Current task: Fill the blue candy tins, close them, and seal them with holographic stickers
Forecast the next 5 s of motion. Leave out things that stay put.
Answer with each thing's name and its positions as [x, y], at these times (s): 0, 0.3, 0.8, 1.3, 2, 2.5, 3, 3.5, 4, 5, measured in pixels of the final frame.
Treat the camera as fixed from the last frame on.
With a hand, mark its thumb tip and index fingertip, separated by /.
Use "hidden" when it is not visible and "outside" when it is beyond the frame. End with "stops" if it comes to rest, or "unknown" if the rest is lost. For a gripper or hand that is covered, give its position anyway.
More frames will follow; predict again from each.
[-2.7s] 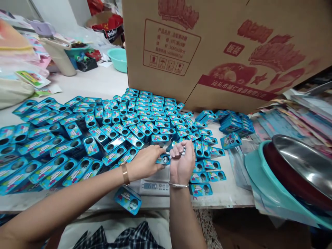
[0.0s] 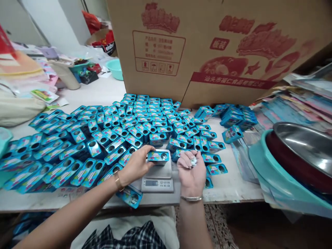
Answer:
handful of pale blue candies: [192, 161] [194, 162] [181, 160] [187, 163] [195, 166] [194, 167] [193, 167] [193, 166] [190, 165] [192, 168]
left hand: [155, 161]/[157, 151] [149, 159]/[146, 138] [158, 164]/[164, 152] [176, 167]/[180, 165] [164, 150]/[166, 152] [157, 154]/[165, 155] [160, 153]/[165, 155] [160, 145]/[165, 146] [165, 150]/[169, 152] [166, 151]/[170, 152]
right hand: [197, 149]/[196, 155] [198, 149]/[197, 155] [189, 150]/[186, 152] [179, 151]/[177, 150] [199, 158]/[202, 157] [198, 159]/[201, 158] [197, 157]/[199, 158] [196, 156]/[199, 158] [194, 156]/[196, 157] [197, 158]/[200, 161]

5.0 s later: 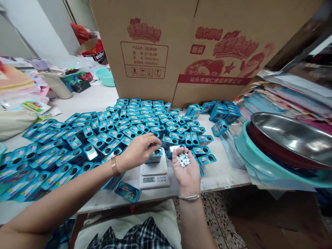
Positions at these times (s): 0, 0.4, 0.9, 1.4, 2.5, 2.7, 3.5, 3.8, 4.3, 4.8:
blue candy tin: [154, 156] [154, 156] [154, 156] hidden [154, 154] [158, 152] [213, 169] stops
blue candy tin: [128, 192] [128, 192] [128, 192] [128, 192] [128, 192] [128, 192] [128, 192] [132, 197] [152, 160] [144, 155]
handful of pale blue candies: [183, 160] [176, 159] [189, 163] [174, 163] [202, 166] [233, 180] [281, 218] [230, 189] [200, 176] [180, 159]
left hand: [158, 146]/[161, 147] [176, 153]/[182, 152] [155, 150]/[157, 139] [173, 163]/[172, 164] [159, 155]/[160, 141] [161, 157]/[163, 149] [213, 194]/[222, 165] [130, 202]/[139, 188] [153, 165]/[157, 156] [122, 160]/[107, 138]
right hand: [187, 151]/[189, 152] [178, 150]/[179, 148] [193, 156]/[194, 155] [174, 151]/[175, 150] [205, 160]/[209, 158] [236, 175]/[243, 173] [281, 210]/[294, 212] [232, 177]/[238, 178] [199, 163]/[203, 167] [185, 148]/[182, 151]

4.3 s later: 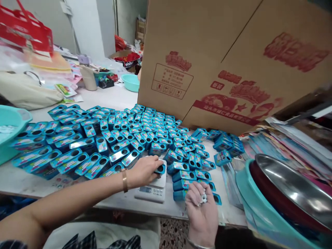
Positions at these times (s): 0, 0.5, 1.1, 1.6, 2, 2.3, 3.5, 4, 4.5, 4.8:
blue candy tin: [158, 168] [157, 160] [156, 158] [163, 162] [159, 164] [157, 162] [166, 164] [164, 160] [161, 163] [159, 164]
handful of pale blue candies: [203, 199] [185, 175] [181, 161] [173, 161] [185, 168] [180, 172] [163, 167] [167, 166] [190, 171] [192, 171]
left hand: [158, 174]/[164, 166] [136, 159]/[130, 136] [155, 170]/[157, 150] [165, 168]/[168, 160] [160, 170]/[161, 158] [156, 165]/[159, 158] [165, 162]/[164, 163] [162, 160]/[168, 158] [163, 170]/[163, 157] [142, 156]/[138, 141]
right hand: [203, 185]/[208, 190] [192, 167]/[190, 168] [188, 152]/[184, 156] [186, 149]/[180, 154] [192, 158]/[192, 161] [188, 163]/[186, 165] [162, 155]/[163, 155] [171, 158]/[172, 157] [197, 163]/[195, 163] [199, 160]/[196, 164]

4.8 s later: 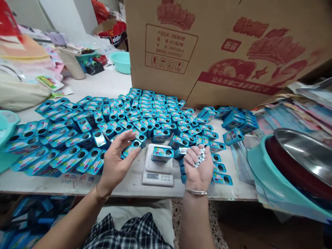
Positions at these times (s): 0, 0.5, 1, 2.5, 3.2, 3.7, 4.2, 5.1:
handful of pale blue candies: [200, 158] [190, 148] [181, 146] [183, 145] [191, 148] [195, 151] [187, 166] hidden
left hand: [140, 149]/[133, 132] [148, 157]/[147, 142] [169, 159]/[172, 148] [169, 159]/[171, 146] [166, 160]/[168, 145] [167, 158]/[168, 143] [182, 173]/[185, 173] [188, 177]/[192, 179]
right hand: [207, 145]/[204, 149] [201, 135]/[194, 140] [192, 135]/[185, 139] [191, 132]/[185, 139] [198, 136]/[195, 142] [200, 141]/[199, 145] [193, 153]/[190, 159] unknown

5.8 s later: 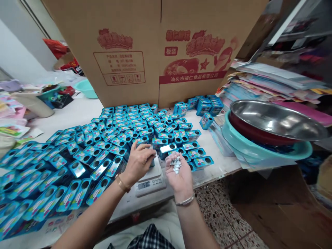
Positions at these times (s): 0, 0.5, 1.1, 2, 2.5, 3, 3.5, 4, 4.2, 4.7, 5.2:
blue candy tin: [150, 159] [150, 159] [147, 159] [185, 144] [200, 138] stops
blue candy tin: [206, 120] [206, 120] [206, 120] [206, 120] [208, 115] [190, 94] [142, 162] [138, 160] [138, 160] [139, 160] [143, 163]
handful of pale blue candies: [176, 165] [178, 166] [178, 167] hidden hidden [238, 178] [188, 173] [166, 154] [160, 149] [159, 147] [168, 152]
left hand: [153, 155]/[156, 155] [145, 155]/[148, 155] [147, 157]/[148, 152] [213, 140]/[211, 134] [217, 122]/[213, 118] [185, 102]/[194, 76] [133, 171]/[142, 157] [124, 165]/[118, 150] [132, 165]/[126, 150] [141, 166]/[132, 148] [133, 169]/[148, 153]

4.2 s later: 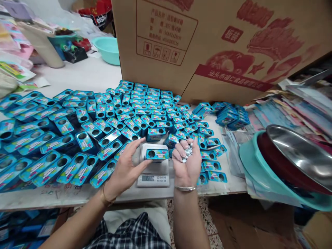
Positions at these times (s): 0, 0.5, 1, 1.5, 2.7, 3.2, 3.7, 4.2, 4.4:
blue candy tin: [157, 155] [156, 155] [160, 159] [160, 162] [171, 159] [168, 158] [162, 151] [158, 157] [158, 157]
handful of pale blue candies: [187, 154] [183, 149] [191, 157] [194, 168] [177, 165] [176, 165] [182, 165] [196, 168] [194, 161]
left hand: [149, 159]/[147, 140] [155, 161]/[152, 139] [146, 161]/[169, 152] [158, 166]/[155, 154] [162, 161]/[176, 149] [162, 161]/[174, 146] [159, 157]/[156, 144] [151, 162]/[143, 139] [142, 162]/[135, 140]
right hand: [195, 138]/[191, 144] [189, 137]/[186, 141] [195, 146]/[195, 149] [200, 156]/[201, 159] [181, 153]/[182, 151] [181, 152]/[182, 152] [188, 154]/[189, 156] [200, 155]/[202, 159] [199, 149]/[200, 154]

